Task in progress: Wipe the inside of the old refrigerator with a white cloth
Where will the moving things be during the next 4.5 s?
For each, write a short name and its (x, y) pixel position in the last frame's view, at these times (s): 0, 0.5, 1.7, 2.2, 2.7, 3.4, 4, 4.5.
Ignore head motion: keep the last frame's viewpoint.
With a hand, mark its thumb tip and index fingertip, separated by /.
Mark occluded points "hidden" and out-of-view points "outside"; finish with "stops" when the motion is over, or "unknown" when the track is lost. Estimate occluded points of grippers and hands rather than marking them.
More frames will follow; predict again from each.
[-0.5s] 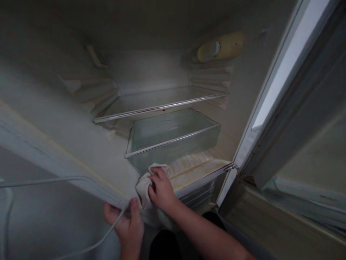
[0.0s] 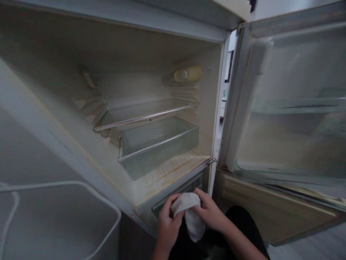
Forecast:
white cloth: (190, 212) (223, 225) (240, 246) (298, 227) (310, 159) (327, 59) (256, 88) (267, 89)
left hand: (182, 209)/(179, 197) (198, 198)/(210, 202) (265, 212)/(263, 216) (304, 220)/(297, 204) (265, 181)/(256, 173) (255, 186)/(249, 177) (260, 182)/(253, 176) (258, 183)/(252, 176)
right hand: (191, 208)/(195, 206) (226, 224)/(220, 214) (244, 217)/(236, 216) unknown

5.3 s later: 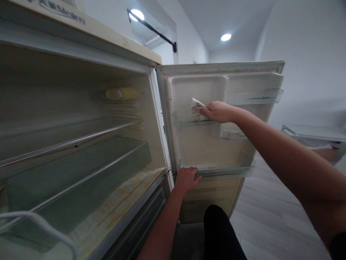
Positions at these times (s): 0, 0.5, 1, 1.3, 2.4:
white cloth: (199, 109) (185, 121) (204, 120) (205, 121) (176, 142)
right hand: (198, 108)/(206, 116) (174, 137)/(167, 121) (208, 122)/(199, 112) (210, 124)/(206, 110) (184, 139)/(181, 135)

